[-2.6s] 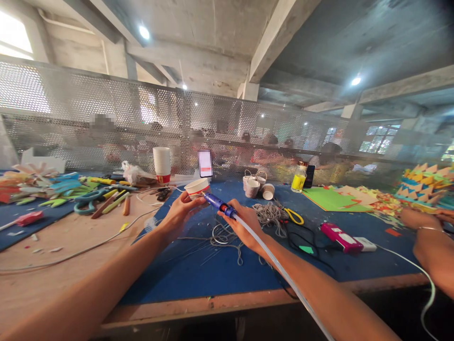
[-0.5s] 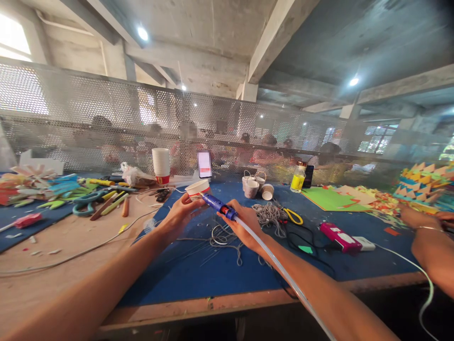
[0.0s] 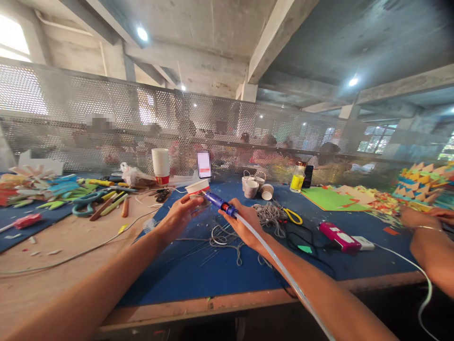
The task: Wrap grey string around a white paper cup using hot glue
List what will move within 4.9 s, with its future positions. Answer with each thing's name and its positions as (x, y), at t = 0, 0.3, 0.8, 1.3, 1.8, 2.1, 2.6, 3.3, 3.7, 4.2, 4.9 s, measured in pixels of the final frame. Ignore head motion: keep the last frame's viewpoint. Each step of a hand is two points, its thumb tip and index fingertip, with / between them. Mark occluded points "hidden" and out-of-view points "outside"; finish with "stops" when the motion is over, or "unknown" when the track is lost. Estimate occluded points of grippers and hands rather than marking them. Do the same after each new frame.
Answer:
blue hot glue gun: (221, 205) (222, 205) (223, 204) (223, 204) (223, 203) (223, 203) (225, 201) (226, 199) (227, 198) (228, 199) (241, 190)
left hand: (203, 200)/(206, 192) (203, 198)/(205, 192) (204, 200)/(206, 192) (203, 200)/(206, 192) (203, 200)/(206, 192) (202, 199)/(205, 192) (200, 198)/(204, 194) (196, 198)/(204, 191) (195, 198)/(204, 190) stops
right hand: (221, 211)/(227, 209) (222, 211)/(227, 209) (221, 211)/(227, 209) (222, 210)/(228, 209) (222, 209)/(228, 209) (223, 208)/(228, 210) (223, 208)/(229, 210) (225, 207)/(231, 209) (225, 206)/(230, 207) (225, 206)/(229, 207) (233, 196)/(236, 204)

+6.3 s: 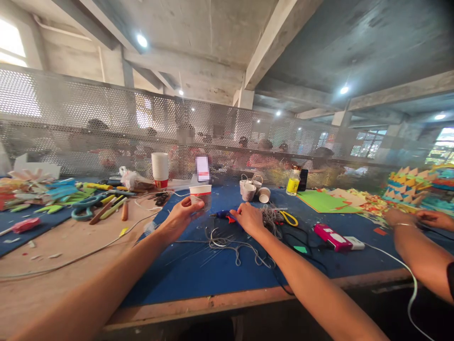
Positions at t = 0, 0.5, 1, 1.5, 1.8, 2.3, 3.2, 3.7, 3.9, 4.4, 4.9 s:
left hand: (204, 203)/(205, 197) (206, 205)/(202, 197) (210, 207)/(210, 199) (210, 206)/(210, 199) (210, 207)/(211, 199) (210, 208)/(212, 199) (211, 206)/(215, 199) stops
right hand: (233, 210)/(238, 214) (200, 216)/(211, 209) (214, 205)/(215, 207) (216, 203)/(216, 207) (218, 200)/(218, 205) (220, 198)/(219, 202) (221, 199)/(222, 204) stops

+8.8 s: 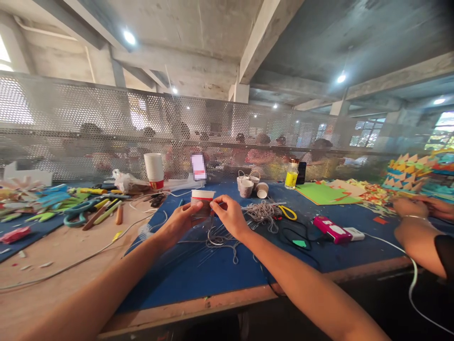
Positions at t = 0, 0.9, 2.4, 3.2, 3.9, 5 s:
white paper cup with red band: (202, 203) (196, 199) (190, 195) stops
blue hot glue gun: hidden (224, 213) (216, 197) (209, 203) stops
left hand: (203, 203)/(211, 203) (194, 198)/(202, 197) (187, 195)/(195, 193) stops
right hand: (211, 203)/(212, 206) (226, 211)/(236, 217) (209, 205)/(211, 207) (204, 213)/(212, 216) stops

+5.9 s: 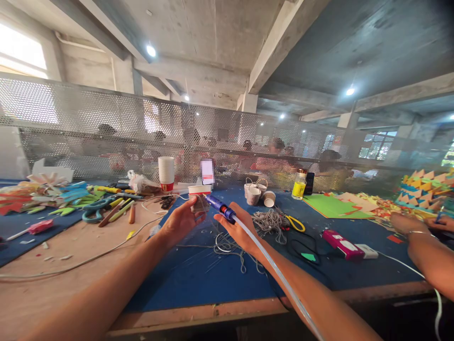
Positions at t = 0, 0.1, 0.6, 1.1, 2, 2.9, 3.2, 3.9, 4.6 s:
white paper cup with red band: (199, 199) (199, 199) (199, 199) (199, 198) (201, 198) (205, 202) (205, 200) (201, 198) (209, 203)
blue hot glue gun: (221, 208) (221, 208) (222, 207) (222, 206) (235, 207) (232, 216) hidden hidden (227, 213)
left hand: (197, 199)/(202, 197) (197, 198)/(202, 196) (196, 198)/(201, 196) (195, 197)/(203, 195) (199, 199)/(205, 197) (203, 201)/(209, 200) (205, 202)/(210, 199) (203, 200)/(208, 196) (208, 205)/(215, 202)
right hand: (216, 214)/(224, 221) (217, 214)/(224, 221) (217, 214)/(224, 220) (218, 213)/(224, 218) (231, 206)/(232, 217) (234, 214)/(241, 217) (215, 204)/(217, 208) (210, 201)/(215, 200) (217, 209)/(218, 210)

